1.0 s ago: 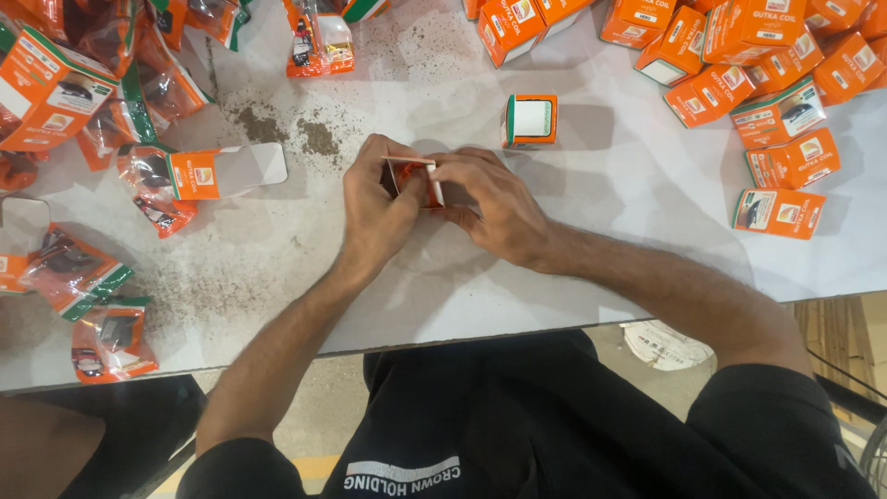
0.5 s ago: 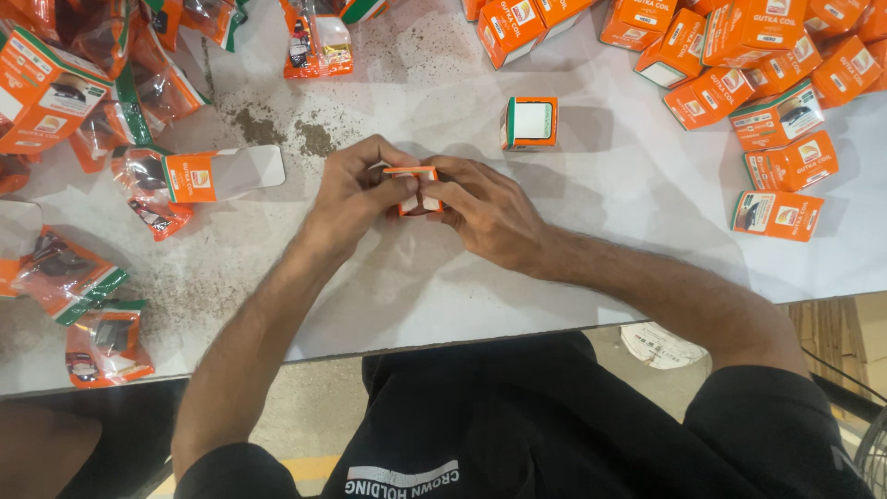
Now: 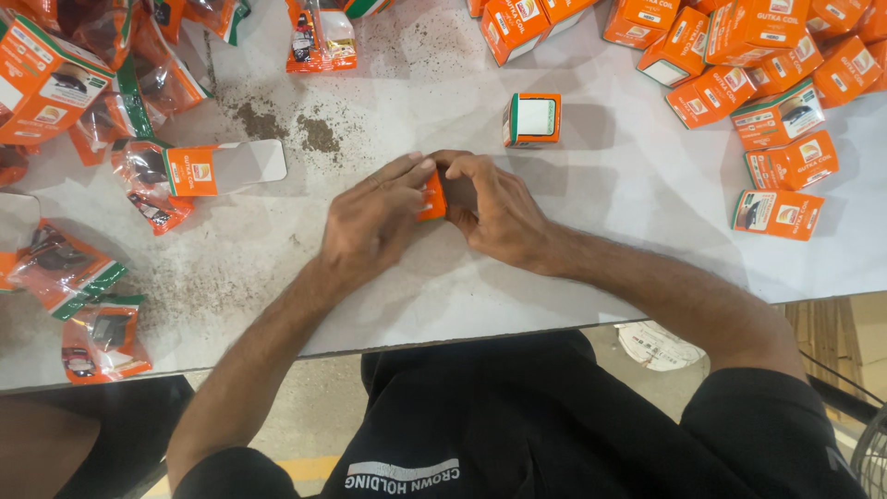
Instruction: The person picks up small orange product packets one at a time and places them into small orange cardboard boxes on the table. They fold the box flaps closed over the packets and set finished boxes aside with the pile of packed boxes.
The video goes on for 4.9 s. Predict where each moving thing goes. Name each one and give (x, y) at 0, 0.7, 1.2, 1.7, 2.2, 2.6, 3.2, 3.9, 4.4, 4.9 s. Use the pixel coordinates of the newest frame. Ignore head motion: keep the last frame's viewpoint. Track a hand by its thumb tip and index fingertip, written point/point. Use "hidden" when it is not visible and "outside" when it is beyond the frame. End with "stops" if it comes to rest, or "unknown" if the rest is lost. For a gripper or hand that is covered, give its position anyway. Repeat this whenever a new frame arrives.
small orange cardboard box: (430, 194) (426, 198) (454, 45) stops
small orange cardboard box: (195, 171) (195, 171) (413, 172) (439, 159) (428, 181) (418, 172) (411, 178) (424, 176) (536, 46) (556, 62)
orange plastic product packet: (322, 37) (322, 37) (322, 37) (350, 45) (431, 174) (423, 172) (414, 185) hidden hidden hidden
small orange cardboard box: (44, 83) (44, 83) (44, 83) (44, 83) (44, 83) (44, 83) (44, 83) (44, 83) (264, 142) (418, 183)
left hand: (420, 197)/(413, 186) (416, 229)/(404, 215) (373, 197)/(358, 155) (354, 68)/(347, 20) (430, 203)/(416, 187) (410, 171)/(384, 150) (405, 184)/(417, 165) (422, 204)/(408, 191) (172, 86)/(72, 30) (230, 165)/(191, 153)
right hand: (445, 210)/(457, 174) (447, 212)/(430, 158) (430, 223)/(436, 132) (447, 193)/(460, 110) (453, 199)/(439, 130) (446, 203)/(441, 131) (456, 200)/(416, 161) (443, 203)/(440, 163) (456, 132)/(465, 71) (428, 223)/(422, 161)

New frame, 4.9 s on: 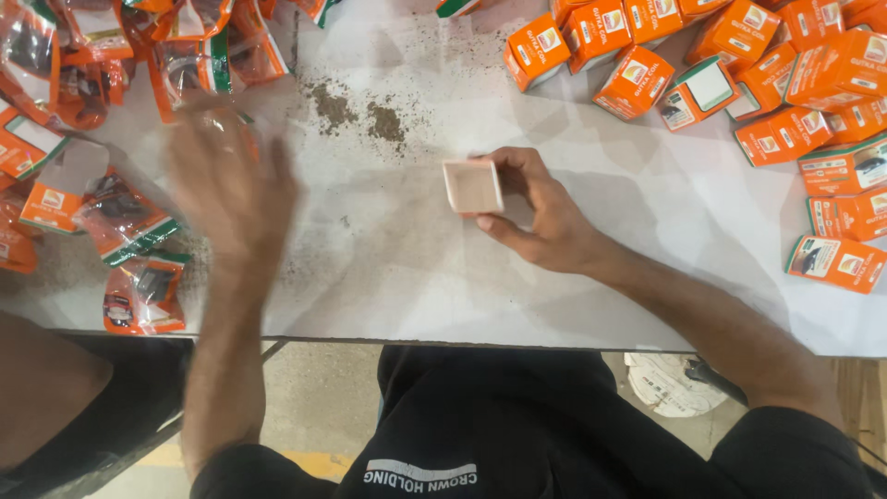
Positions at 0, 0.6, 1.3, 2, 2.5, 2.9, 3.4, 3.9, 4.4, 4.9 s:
small orange cardboard box: (536, 53) (536, 53) (536, 53) (536, 53) (536, 53) (536, 53) (592, 1) (574, 17) stops
small orange cardboard box: (633, 82) (633, 82) (633, 82) (633, 82) (633, 82) (633, 82) (664, 44) (670, 59) stops
small orange cardboard box: (474, 187) (483, 201) (464, 188) (478, 194) (474, 196) (475, 192) (599, 53) stops
orange plastic product packet: (226, 136) (481, 201) (477, 191) hidden hidden hidden hidden hidden hidden hidden
small orange cardboard box: hidden hidden hidden hidden hidden hidden hidden outside (516, 152) (507, 168)
orange plastic product packet: (462, 6) (462, 6) (462, 6) (462, 6) (462, 6) (462, 6) (462, 6) (450, 49) (440, 86) (431, 119)
left hand: (295, 144)/(263, 127) (451, 239)/(454, 230) (452, 175)/(455, 170) (454, 191)/(461, 164) (461, 218)/(459, 206) (468, 197)/(468, 177) (583, 21)/outside (416, 55)/(428, 10) outside (437, 139)/(445, 88)
right hand: (478, 228)/(481, 166) (476, 229)/(483, 183) (472, 226)/(487, 171) (479, 222)/(484, 188) (478, 222)/(502, 186) (474, 219)/(489, 167) (575, 95)/(632, 16) (519, 170)/(572, 73) (507, 184)/(536, 125) (501, 206)/(524, 144)

